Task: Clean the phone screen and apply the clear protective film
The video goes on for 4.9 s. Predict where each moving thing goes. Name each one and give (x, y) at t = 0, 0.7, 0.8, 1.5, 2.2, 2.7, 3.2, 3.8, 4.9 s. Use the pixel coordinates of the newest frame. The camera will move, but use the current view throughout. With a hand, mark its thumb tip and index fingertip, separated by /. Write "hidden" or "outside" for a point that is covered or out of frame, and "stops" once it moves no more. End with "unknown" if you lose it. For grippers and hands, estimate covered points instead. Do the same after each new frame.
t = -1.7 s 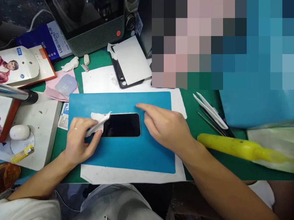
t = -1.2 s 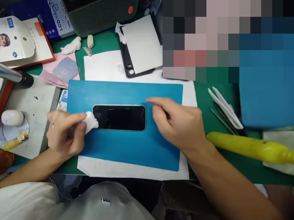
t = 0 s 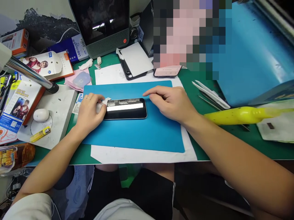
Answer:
white cleaning wipe: (104, 104) (111, 104) (110, 103) (108, 98) (128, 102) (131, 106) (126, 98) (138, 99) (112, 101)
left hand: (103, 104)/(105, 102) (105, 103)/(110, 102) (105, 103)/(110, 100) (105, 94)/(106, 91) (131, 129)/(131, 111) (135, 131)/(139, 113) (137, 129)/(131, 102) (140, 131)/(140, 103) (118, 123)/(119, 109)
right hand: (150, 95)/(141, 97) (150, 95)/(139, 97) (150, 94)/(139, 97) (153, 91)/(142, 94) (153, 87)/(142, 87) (149, 91)/(140, 90) (147, 95)/(138, 95) (148, 88)/(140, 87) (133, 120)/(125, 91)

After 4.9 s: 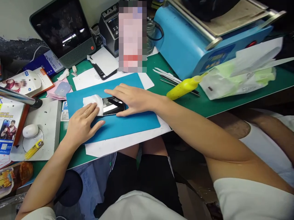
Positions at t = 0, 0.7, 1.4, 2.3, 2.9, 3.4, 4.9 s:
white cleaning wipe: (93, 104) (113, 111) (97, 107) (87, 110) (104, 106) (104, 105) (112, 107)
left hand: (103, 121)/(102, 109) (116, 140)/(117, 119) (110, 124)/(100, 107) (107, 125)/(92, 111) (118, 136)/(112, 111) (115, 130)/(113, 111) (115, 132)/(124, 114)
right hand: (116, 115)/(102, 93) (118, 116)/(103, 102) (120, 122)/(103, 98) (120, 122)/(104, 98) (121, 123)/(102, 94) (121, 123)/(103, 92) (133, 106)/(105, 84)

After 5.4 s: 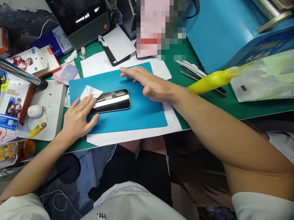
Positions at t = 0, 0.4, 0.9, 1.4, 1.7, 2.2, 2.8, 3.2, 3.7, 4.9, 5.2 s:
white cleaning wipe: (90, 95) (84, 105) (90, 103) (86, 99) (86, 101) (86, 101) hidden hidden hidden (81, 97) (83, 97)
clear black-edged screen protector: hidden hidden hidden hidden hidden hidden (108, 97) (107, 96) (108, 94) (109, 83) (109, 84)
left hand: (97, 113)/(99, 98) (82, 105)/(83, 107) (102, 115)/(90, 95) (102, 114)/(93, 95) (102, 115)/(94, 98) (102, 116)/(95, 99) (95, 107)/(95, 100) (85, 99)/(93, 102) (84, 99)/(94, 100) (75, 97)/(77, 91) (76, 98)/(79, 90)
right hand: (146, 91)/(114, 71) (120, 90)/(115, 85) (95, 97)/(93, 101) (90, 96)/(90, 98) (89, 95)/(89, 98) (87, 94)/(89, 100) (92, 82)/(100, 90) (127, 94)/(118, 93) (118, 83)/(119, 90) (122, 80)/(118, 78) (116, 94)/(114, 91)

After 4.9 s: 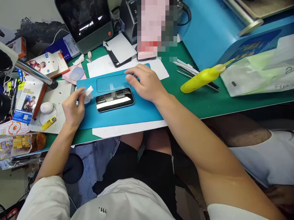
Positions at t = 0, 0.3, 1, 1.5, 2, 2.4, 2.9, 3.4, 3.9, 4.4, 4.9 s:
white cleaning wipe: (88, 94) (91, 94) (107, 101) (122, 100) (118, 105) (104, 105) (117, 99) (121, 101) (100, 106) (103, 101) (128, 92)
left hand: (84, 93)/(85, 89) (85, 94)/(87, 88) (107, 114)/(108, 96) (126, 121)/(127, 92) (124, 128)/(124, 97) (113, 123)/(109, 96) (127, 123)/(122, 89) (126, 128)/(126, 93) (106, 119)/(100, 96) (113, 116)/(105, 92) (147, 110)/(137, 85)
right hand: (125, 78)/(121, 77) (120, 91)/(118, 89) (121, 87)/(121, 90) (140, 73)/(121, 81) (142, 74)/(122, 79) (123, 91)/(122, 89) (126, 109)/(124, 89) (124, 112)/(124, 87) (125, 111)/(124, 92) (125, 110)/(123, 88) (125, 107)/(125, 84)

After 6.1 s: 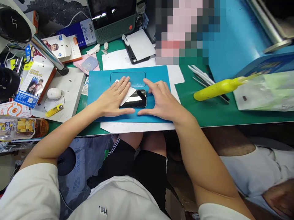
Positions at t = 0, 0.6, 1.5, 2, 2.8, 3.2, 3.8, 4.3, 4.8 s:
white cleaning wipe: (126, 93) (141, 98) (125, 92) (145, 92) (115, 97) (125, 91) (144, 94) (115, 98) (123, 92)
left hand: (133, 114)/(134, 82) (151, 125)/(147, 91) (131, 113)/(130, 81) (158, 117)/(154, 82) (121, 118)/(119, 87) (134, 111)/(131, 78) (156, 125)/(151, 89) (120, 116)/(117, 89) (133, 109)/(130, 78)
right hand: (135, 114)/(139, 80) (137, 113)/(144, 76) (135, 113)/(139, 77) (137, 110)/(147, 71) (137, 111)/(140, 79) (136, 110)/(139, 79) (138, 108)/(142, 74) (139, 107)/(143, 76) (134, 109)/(140, 77)

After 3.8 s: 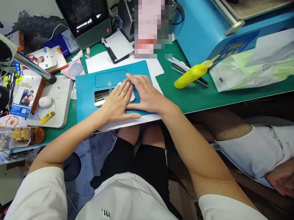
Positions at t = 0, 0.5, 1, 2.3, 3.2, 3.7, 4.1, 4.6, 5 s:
white cleaning wipe: (127, 92) (101, 99) (109, 93) (99, 98) (112, 94) (114, 95) (121, 93) (105, 94) (99, 94)
left hand: (141, 119)/(134, 86) (108, 115)/(103, 90) (120, 107)/(114, 79) (112, 106)/(98, 88) (112, 101)/(117, 93) (114, 104)/(118, 94) (125, 112)/(129, 94) (108, 106)/(109, 96) (106, 101)/(101, 94)

